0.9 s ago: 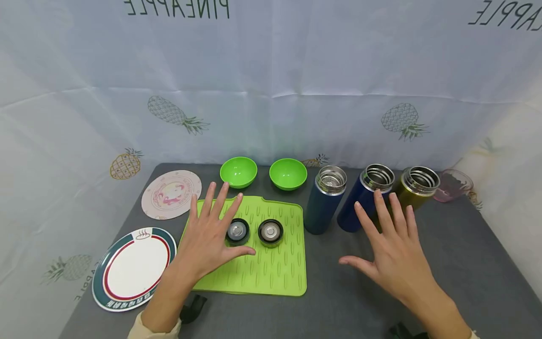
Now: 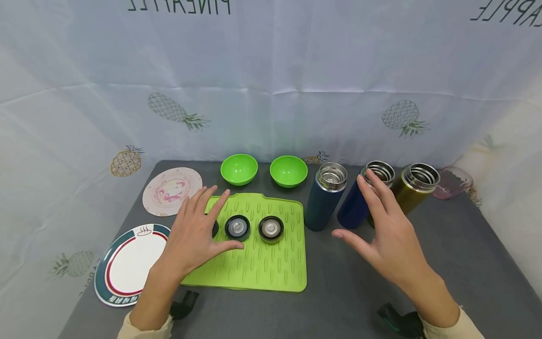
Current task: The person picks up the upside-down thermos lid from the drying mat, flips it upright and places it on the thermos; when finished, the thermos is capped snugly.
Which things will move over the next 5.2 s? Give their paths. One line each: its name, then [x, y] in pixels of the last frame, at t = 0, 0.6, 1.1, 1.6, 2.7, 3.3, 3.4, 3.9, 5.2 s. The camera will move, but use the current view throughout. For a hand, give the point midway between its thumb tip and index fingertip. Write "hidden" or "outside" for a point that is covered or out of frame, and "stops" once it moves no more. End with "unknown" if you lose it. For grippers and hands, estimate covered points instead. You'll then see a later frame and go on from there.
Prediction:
dark teal-blue thermos lid: [213, 229] [213, 229] [213, 229] [208, 227] [210, 219] [223, 207] [227, 202] [250, 191] [325, 161]
left hand: [233, 222] [222, 225] [218, 226] [213, 228] [213, 221] [225, 206] [233, 201] [254, 193] [325, 171]
right hand: [351, 207] [337, 191] [336, 182] [335, 184] stops

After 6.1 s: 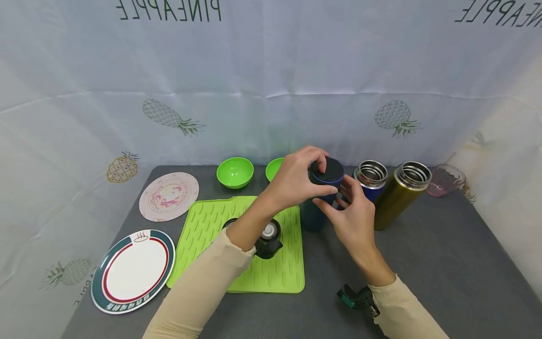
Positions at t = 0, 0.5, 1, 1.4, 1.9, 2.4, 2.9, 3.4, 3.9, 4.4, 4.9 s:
left hand: [330, 182] [331, 180] [330, 180] [334, 180] [330, 179] [331, 178] [328, 178] [330, 178] [334, 177] [331, 176] [338, 170]

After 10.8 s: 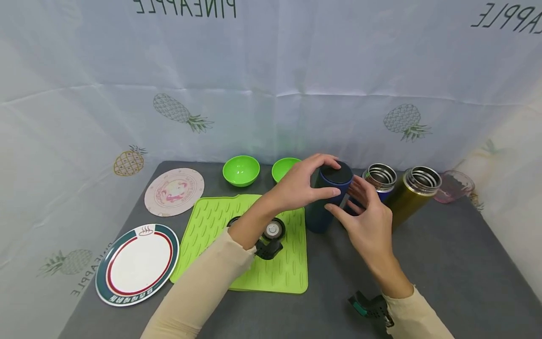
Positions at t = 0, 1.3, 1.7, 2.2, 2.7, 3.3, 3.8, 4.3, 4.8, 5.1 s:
glossy royal-blue thermos lid: [234, 221] [234, 221] [240, 229] [241, 229] [240, 229] [240, 206] [268, 173] [309, 164] [357, 157] [389, 164]
left hand: [341, 180] [242, 228] [243, 235] [245, 233] [244, 233] [244, 206] [274, 171] [314, 165] [357, 163] [385, 172]
right hand: [344, 192] [384, 187] stops

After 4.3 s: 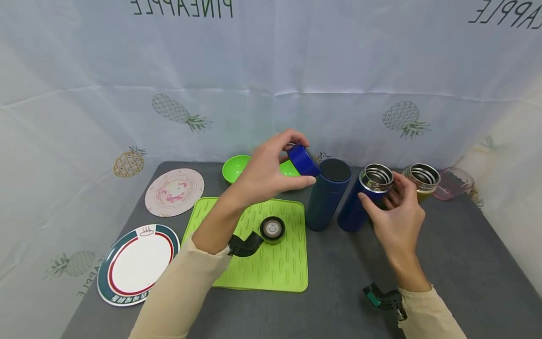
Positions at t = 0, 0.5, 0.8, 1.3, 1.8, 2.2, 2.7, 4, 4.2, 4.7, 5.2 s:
glossy royal-blue thermos lid: [303, 161] [351, 154] [382, 160] [388, 173] [386, 175] stops
left hand: [312, 163] [354, 161] [383, 169] [391, 181] [391, 183] [395, 181] stops

